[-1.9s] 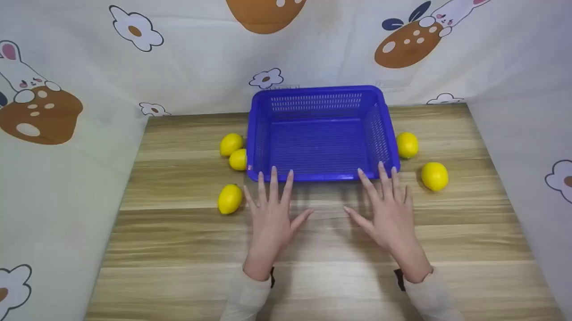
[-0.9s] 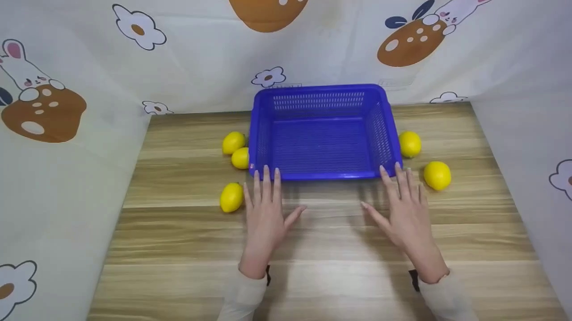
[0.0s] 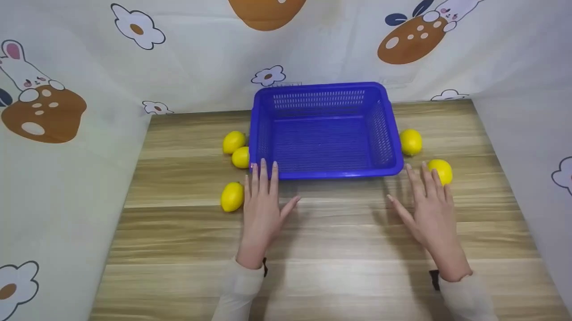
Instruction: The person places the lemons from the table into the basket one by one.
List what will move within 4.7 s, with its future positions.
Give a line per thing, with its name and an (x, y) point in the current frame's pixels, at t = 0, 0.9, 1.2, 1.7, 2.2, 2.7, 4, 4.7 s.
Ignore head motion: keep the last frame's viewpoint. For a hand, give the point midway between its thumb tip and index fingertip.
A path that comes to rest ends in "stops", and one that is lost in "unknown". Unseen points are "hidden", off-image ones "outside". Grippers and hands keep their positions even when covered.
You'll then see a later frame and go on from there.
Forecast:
left hand: (284, 183) (283, 172) (282, 170) stops
right hand: (396, 185) (418, 182) (425, 181) (431, 175) stops

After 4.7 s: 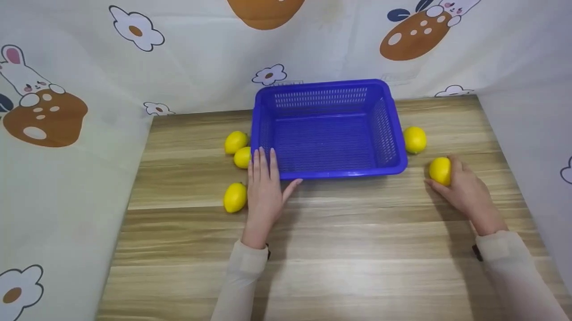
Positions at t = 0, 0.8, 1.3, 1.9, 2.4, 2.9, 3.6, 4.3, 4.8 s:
yellow lemon: (442, 171) (443, 172) (444, 170) (444, 170) (445, 170) (443, 168) (438, 167) (434, 164) (426, 161)
right hand: (436, 170) (439, 172) (440, 171) (440, 170) (441, 171) (439, 169) (432, 166) (429, 164) (421, 161)

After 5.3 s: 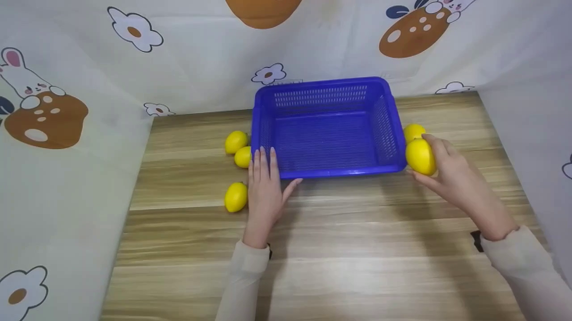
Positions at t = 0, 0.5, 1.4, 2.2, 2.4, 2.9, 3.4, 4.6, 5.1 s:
yellow lemon: (421, 157) (414, 155) (403, 151) (398, 149) (397, 147) (393, 145) (387, 140) (370, 131) (370, 127)
right hand: (413, 157) (408, 156) (394, 154) (388, 153) (387, 150) (382, 146) (376, 143) (364, 134) (364, 128)

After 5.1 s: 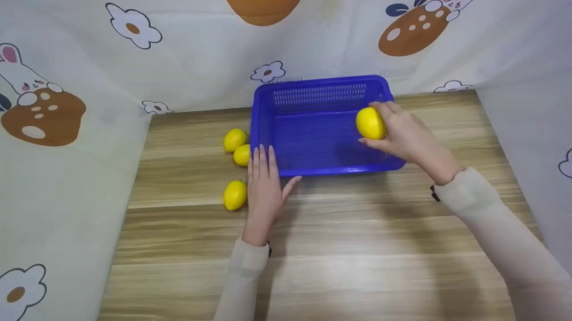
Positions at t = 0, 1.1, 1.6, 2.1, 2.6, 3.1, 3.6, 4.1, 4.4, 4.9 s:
yellow lemon: (371, 124) (362, 117) (312, 136) stops
right hand: (364, 126) (354, 120) (353, 120) (357, 123) (362, 124) (363, 128) (373, 135) (383, 140) (387, 142) (396, 142)

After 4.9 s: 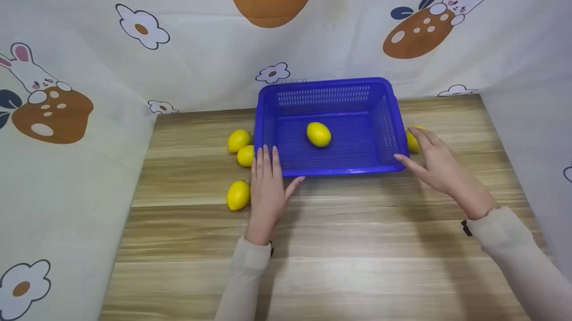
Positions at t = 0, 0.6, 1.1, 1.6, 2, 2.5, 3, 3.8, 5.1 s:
right hand: (399, 144) (407, 146) (411, 143) (413, 142) (413, 143) (414, 141) (413, 139) stops

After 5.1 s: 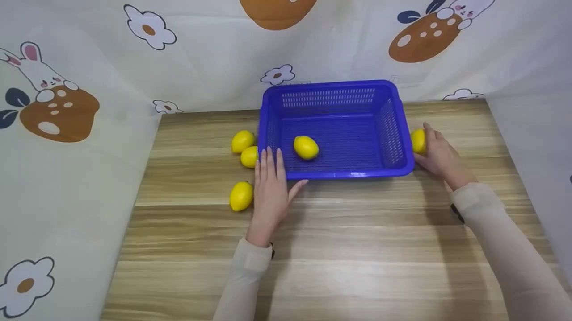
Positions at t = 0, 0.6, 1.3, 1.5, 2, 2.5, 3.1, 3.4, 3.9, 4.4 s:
yellow lemon: (420, 141) (420, 142) (424, 143) (424, 143) (426, 146) (428, 147) (430, 146) (432, 145) (437, 142) (437, 138)
right hand: (414, 140) (413, 143) (419, 143) (419, 143) (420, 145) (421, 147) (426, 147) (427, 146) (431, 143) (431, 138)

